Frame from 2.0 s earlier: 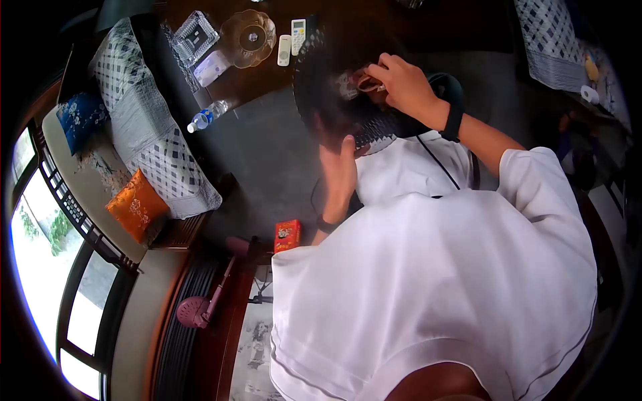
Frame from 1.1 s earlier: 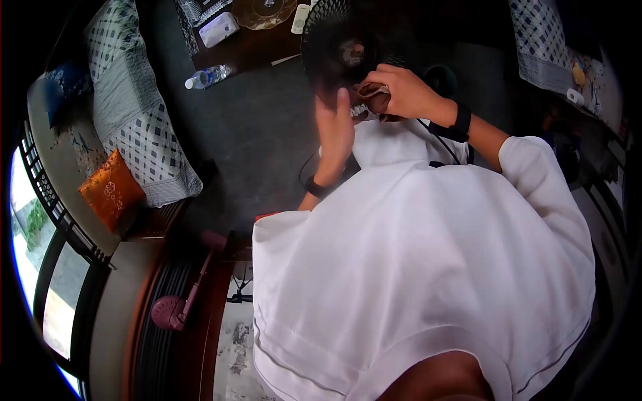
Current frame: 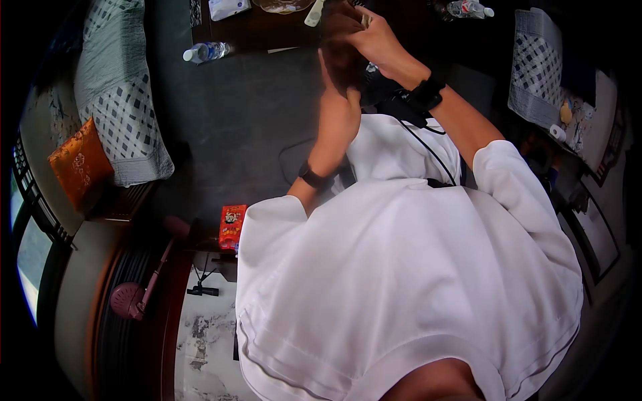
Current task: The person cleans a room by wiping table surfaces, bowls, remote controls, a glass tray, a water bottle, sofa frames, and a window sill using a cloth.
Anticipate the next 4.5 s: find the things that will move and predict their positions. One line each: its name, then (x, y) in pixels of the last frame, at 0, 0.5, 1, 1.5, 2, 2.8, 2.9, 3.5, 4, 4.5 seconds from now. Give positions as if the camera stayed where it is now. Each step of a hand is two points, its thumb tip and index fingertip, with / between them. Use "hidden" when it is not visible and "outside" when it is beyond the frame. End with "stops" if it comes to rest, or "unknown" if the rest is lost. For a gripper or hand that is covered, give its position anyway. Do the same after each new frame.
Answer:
brown cleaning cloth: (346, 23) (378, 25) (392, 49) (470, 29) (488, 113) (490, 127) (482, 123) (441, 71) (482, 132) (472, 110)
large smoky textured bowl: (342, 45) (350, 37) (355, 39) (363, 54) (375, 142) (369, 129) (368, 126) (379, 145) (376, 153) (382, 151)
left hand: (352, 87)/(316, 50) (354, 77)/(328, 43) (350, 62)/(343, 41) (322, 61)/(325, 38) (398, 65)/(403, 58) (417, 54)/(425, 42) (423, 50)/(430, 32) (424, 27)/(415, 7) (406, 72)/(418, 60) (411, 72)/(423, 63)
right hand: (332, 28)/(331, 11) (392, 28)/(382, 12) (400, 57)/(394, 38) (469, 30)/(471, 6) (481, 123)/(485, 81) (489, 146)/(492, 114) (480, 141)/(483, 107) (438, 67)/(424, 50) (479, 152)/(481, 128) (469, 122)/(471, 103)

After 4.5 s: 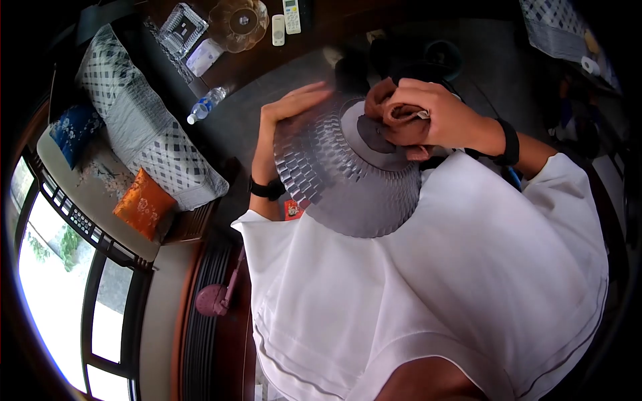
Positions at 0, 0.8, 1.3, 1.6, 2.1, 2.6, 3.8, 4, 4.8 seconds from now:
brown cleaning cloth: (397, 118) (390, 137) (438, 53) (435, 42) (424, 37) (403, 32) (407, 38) (409, 37) (307, 20)
large smoky textured bowl: (348, 165) (324, 160) (331, 15) outside outside outside stops
amber scalloped glass bowl: (239, 25) (239, 25) (239, 25) (239, 25) (239, 25) (239, 25) outside outside outside
black remote: (305, 14) (305, 14) (305, 14) (305, 14) (305, 14) (305, 14) (305, 14) (305, 14) outside
left hand: (314, 114)/(326, 95) (299, 115)/(311, 98) (297, 39)/(300, 33) outside outside (267, 10)/(281, 13) outside outside (295, 23)/(273, 18)
right hand: (398, 132)/(391, 113) (395, 152)/(381, 134) (435, 55)/(439, 39) (431, 47)/(434, 30) (421, 41)/(423, 28) (401, 35)/(402, 25) (403, 40)/(406, 31) (406, 39)/(409, 30) (307, 20)/(304, 15)

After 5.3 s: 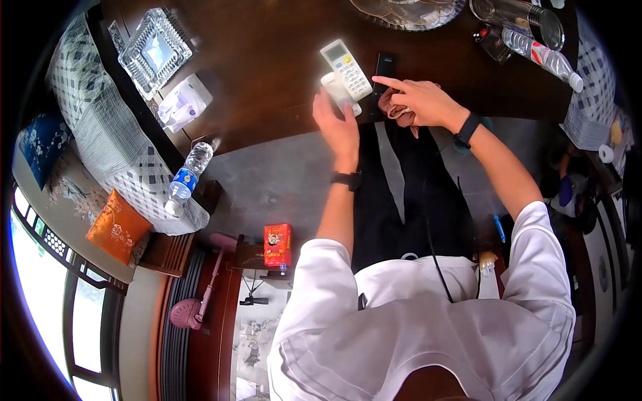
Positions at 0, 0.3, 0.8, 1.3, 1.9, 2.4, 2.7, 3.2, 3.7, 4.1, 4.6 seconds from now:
brown cleaning cloth: (398, 108) (391, 104) (392, 102) (372, 102) (362, 102) (399, 99) (428, 100) (399, 136) (381, 113) (399, 125) (406, 129)
small white rounded remote: (339, 92) (336, 93) (300, 97) (313, 76) (319, 73) (320, 75) (320, 75) (320, 75) (327, 71) (344, 82) (349, 89)
white remote with display: (346, 70) (348, 68) (348, 68) (351, 68) (340, 70) (340, 71) (340, 71) (340, 71) (351, 74) (368, 86) (371, 88)
black remote: (383, 73) (378, 75) (374, 83) (377, 65) (377, 65) (373, 89) (402, 84) (385, 70) (368, 70) (385, 81) (389, 81)
left hand: (347, 104)/(323, 90) (334, 101)/(340, 76) (292, 111)/(278, 103) (331, 86)/(307, 89) (341, 100)/(322, 80) (369, 126)/(360, 117) (397, 118)/(386, 104) (384, 80)/(366, 61) (351, 87)/(335, 66) (369, 99)/(354, 79) (363, 107)/(340, 89)
right hand: (410, 116)/(397, 109) (399, 106)/(388, 101) (404, 107)/(393, 99) (381, 106)/(367, 99) (365, 103)/(357, 91) (405, 99)/(406, 91) (431, 105)/(432, 96) (400, 137)/(396, 123) (384, 116)/(387, 104) (405, 123)/(408, 117) (409, 129)/(408, 116)

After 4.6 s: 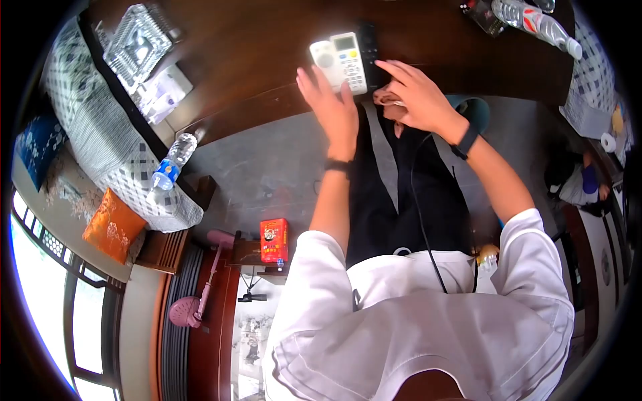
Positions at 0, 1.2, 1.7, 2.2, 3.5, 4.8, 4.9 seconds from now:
brown cleaning cloth: (391, 105) (307, 155) (292, 180) (319, 297) (382, 326) outside outside
square clear glass tray: (137, 46) (153, 38) (148, 42) (335, 261) (393, 294) (305, 351) (295, 346)
left hand: (344, 85)/(317, 66) (145, 66)/(143, 71) (143, 68)/(146, 58) (318, 309)/(296, 273) (376, 329)/(355, 310) (287, 374)/(281, 345) (281, 371)/(272, 339)
right hand: (395, 106)/(393, 92) (309, 163)/(308, 139) (294, 187)/(288, 157) (329, 308)/(301, 318) (381, 316)/(381, 332) outside outside

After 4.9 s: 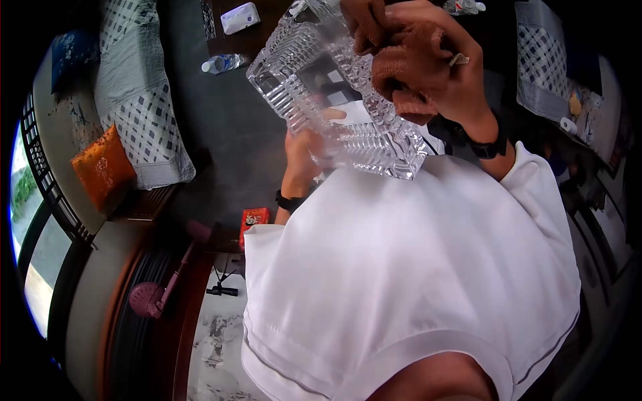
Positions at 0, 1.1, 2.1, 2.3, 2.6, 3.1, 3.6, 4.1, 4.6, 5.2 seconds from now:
brown cleaning cloth: (406, 62) (299, 165) (333, 183) (335, 210) (301, 210) (278, 136) (267, 93) (316, 63) (353, 24) (231, 30)
square clear glass tray: (337, 90) (264, 180) (284, 180) (300, 177) (313, 170) (293, 208) (267, 171) (275, 104) (297, 23) (188, 37)
left hand: (313, 130)/(313, 98) (273, 124)/(292, 89) (299, 140)/(300, 94) (305, 162)/(334, 107) (306, 163)/(340, 109) (307, 142)/(313, 130) (282, 89)/(286, 100) (289, 57)/(295, 69) (270, 16)/(270, 28) (160, 45)/(161, 52)
right hand: (383, 67)/(385, 25) (302, 185)/(297, 156) (341, 185)/(332, 173) (335, 212)/(330, 203) (303, 216)/(297, 207) (273, 149)/(270, 107) (266, 97)/(268, 68) (317, 68)/(315, 46) (353, 22)/(347, 11) (228, 27)/(230, 12)

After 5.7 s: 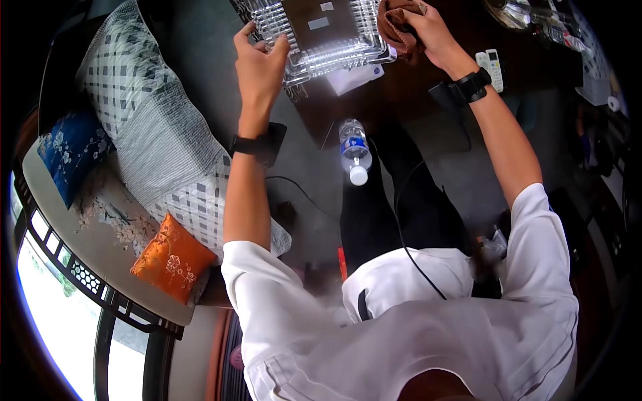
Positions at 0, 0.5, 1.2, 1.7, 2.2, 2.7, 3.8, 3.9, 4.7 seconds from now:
brown cleaning cloth: (400, 28) (372, 9) (382, 1) (363, 7) (406, 37) (379, 74) (374, 176) (379, 190) (401, 175)
square clear glass tray: (321, 22) (318, 14) (319, 10) (312, 11) (316, 15) stops
white and lilac tissue pack: (354, 76) (354, 76) (354, 76) (354, 76) (354, 76) (336, 60) (341, 65) stops
water bottle with blue label: (354, 148) (354, 148) (354, 148) (354, 148) (354, 148) (354, 148) (329, 165) (318, 166) (324, 190)
left hand: (283, 37)/(253, 25) (294, 28)/(273, 21) (294, 27)/(277, 18) (293, 28)/(274, 20) (284, 59)/(269, 55) (321, 76)/(306, 66) (348, 169)/(346, 152) (334, 178)/(341, 158) (307, 219)/(296, 176)
right hand: (396, 9)/outside outside outside outside (414, 21)/(403, 22) (393, 62)/(383, 57) (363, 182)/(360, 154) (372, 191)/(370, 172) (397, 196)/(390, 151)

